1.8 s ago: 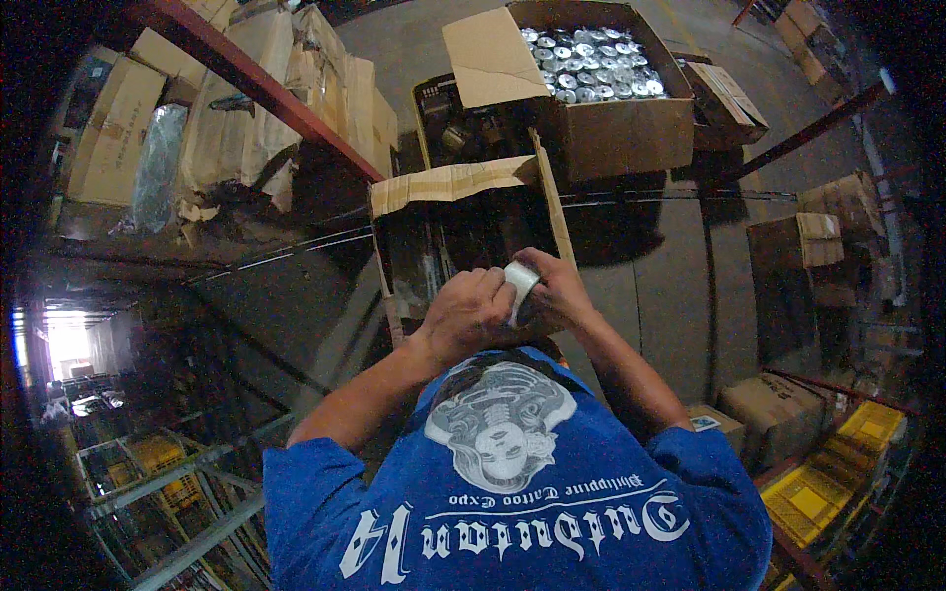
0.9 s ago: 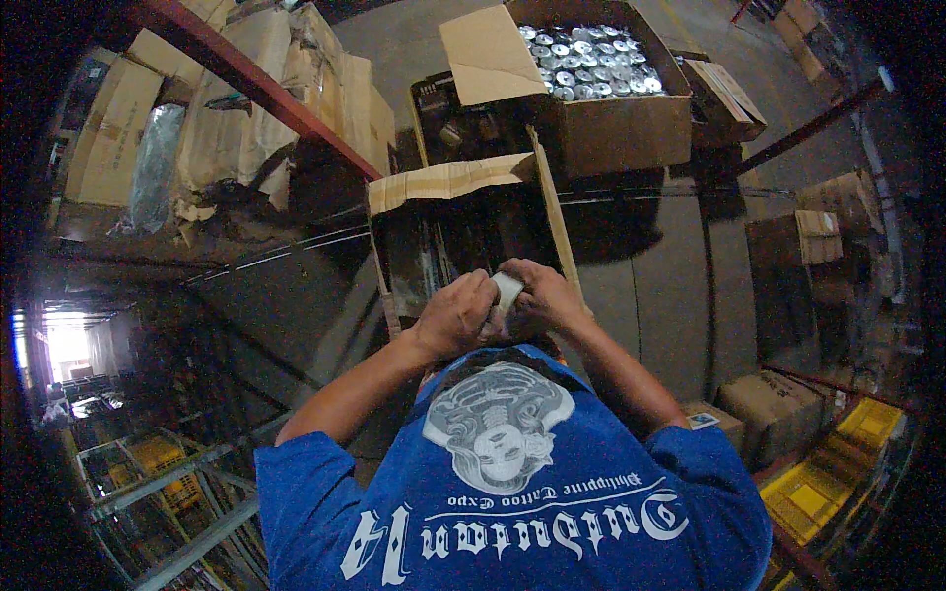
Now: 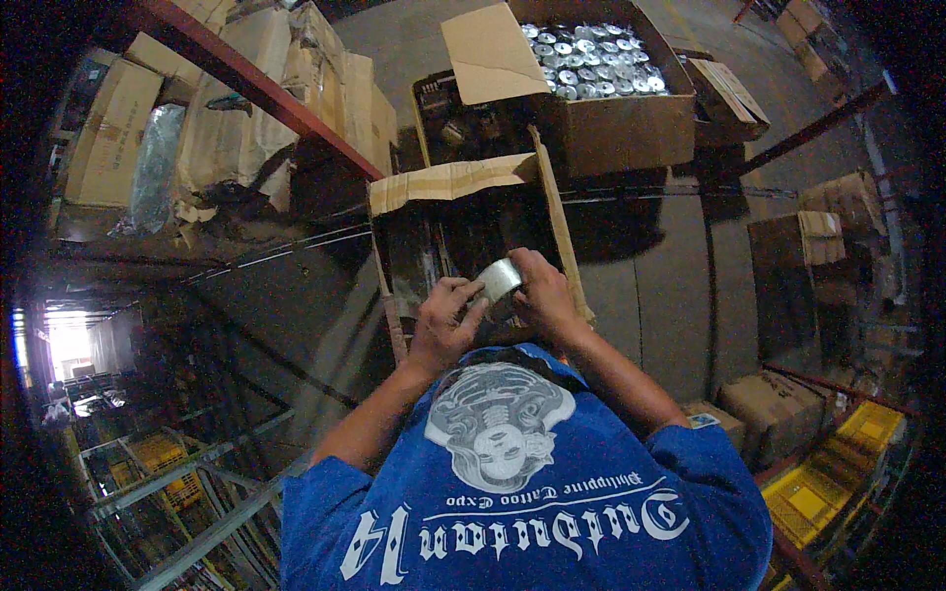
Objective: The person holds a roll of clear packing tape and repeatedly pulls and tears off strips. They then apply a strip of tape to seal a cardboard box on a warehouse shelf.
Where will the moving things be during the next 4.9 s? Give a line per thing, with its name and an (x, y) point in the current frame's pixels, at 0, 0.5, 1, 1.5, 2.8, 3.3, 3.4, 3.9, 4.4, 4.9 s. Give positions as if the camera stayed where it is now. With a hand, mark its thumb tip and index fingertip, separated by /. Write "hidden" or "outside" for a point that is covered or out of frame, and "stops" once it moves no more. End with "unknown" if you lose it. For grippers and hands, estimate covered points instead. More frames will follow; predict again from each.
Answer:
left hand: (482, 304)/(478, 285) (492, 306)/(487, 296) (492, 315)/(486, 303) (495, 305)/(489, 291) (449, 243)/(449, 232) (467, 254)/(466, 253) (467, 253)/(467, 253) (465, 244)/(468, 247) (461, 241)/(458, 242) (472, 255)/(466, 253)
right hand: (512, 293)/(513, 259) (518, 290)/(517, 257) (513, 302)/(509, 266) (514, 294)/(512, 260) (494, 295)/(498, 277) (501, 295)/(507, 273) (502, 293)/(505, 273) (509, 275)/(511, 268) (499, 273)/(504, 263) (502, 289)/(509, 285)

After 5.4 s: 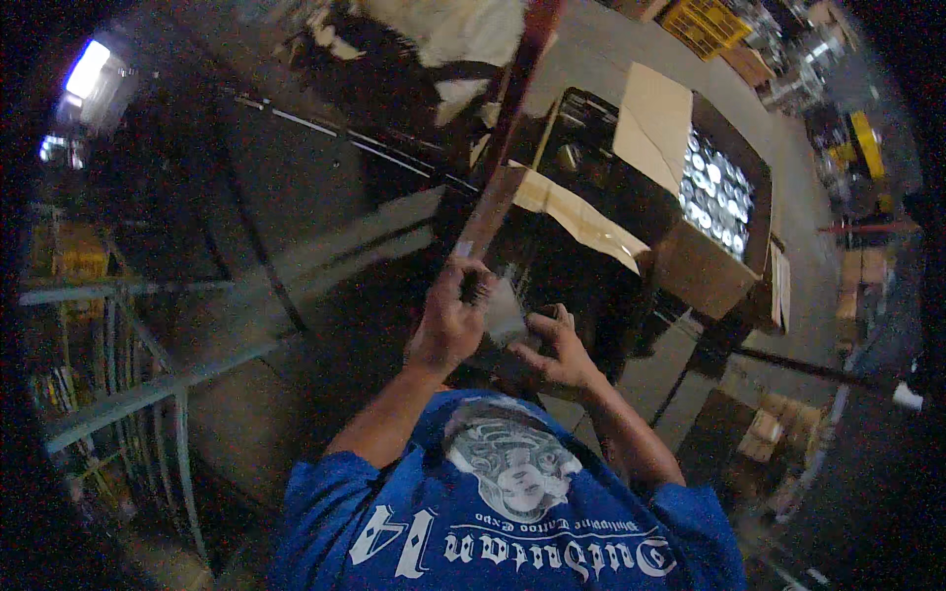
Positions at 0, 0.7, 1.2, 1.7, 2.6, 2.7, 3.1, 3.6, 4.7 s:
roll of clear packing tape: (507, 316) (514, 197) (516, 196) (489, 190) (496, 207) (498, 200) (526, 204) (530, 212) (424, 194)
left hand: (483, 279)/(479, 278) (442, 151)/(444, 157) (480, 190)/(482, 196) (501, 208)/(503, 211) (520, 235)/(523, 235) (524, 233)/(529, 232) (540, 232)/(526, 219) (543, 231)/(529, 217) (427, 289)/(411, 248)
right hand: (515, 347)/(529, 325) (517, 210)/(518, 190) (504, 196)/(521, 182) (475, 199)/(497, 179) (488, 214)/(506, 191) (489, 209)/(505, 186) (506, 211)/(524, 194) (516, 224)/(530, 215) (416, 182)/(421, 183)

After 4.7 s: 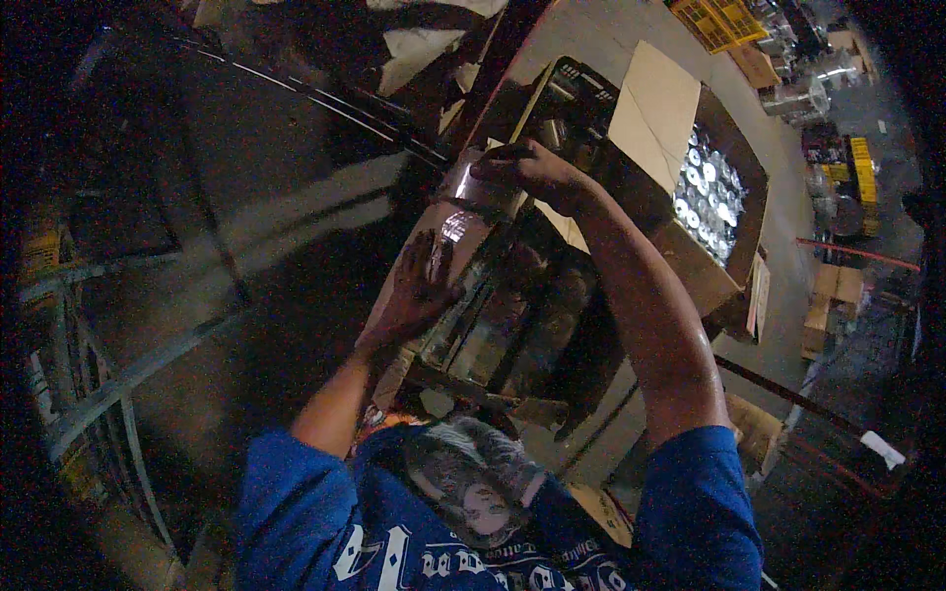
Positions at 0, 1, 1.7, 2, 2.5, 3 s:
roll of clear packing tape: (482, 180) (567, 237) (562, 231) (568, 222) (585, 245) (583, 239)
left hand: (454, 293)/(430, 240) (545, 297)/(535, 251) (486, 361)/(494, 326) (513, 354)/(540, 327) (524, 353)/(546, 335) (602, 379)/(570, 351)
right hand: (481, 164)/(472, 164) (565, 231)/(573, 232) (561, 221)/(573, 227) (568, 233)/(572, 229) (591, 247)/(585, 239) (586, 245)/(585, 238)

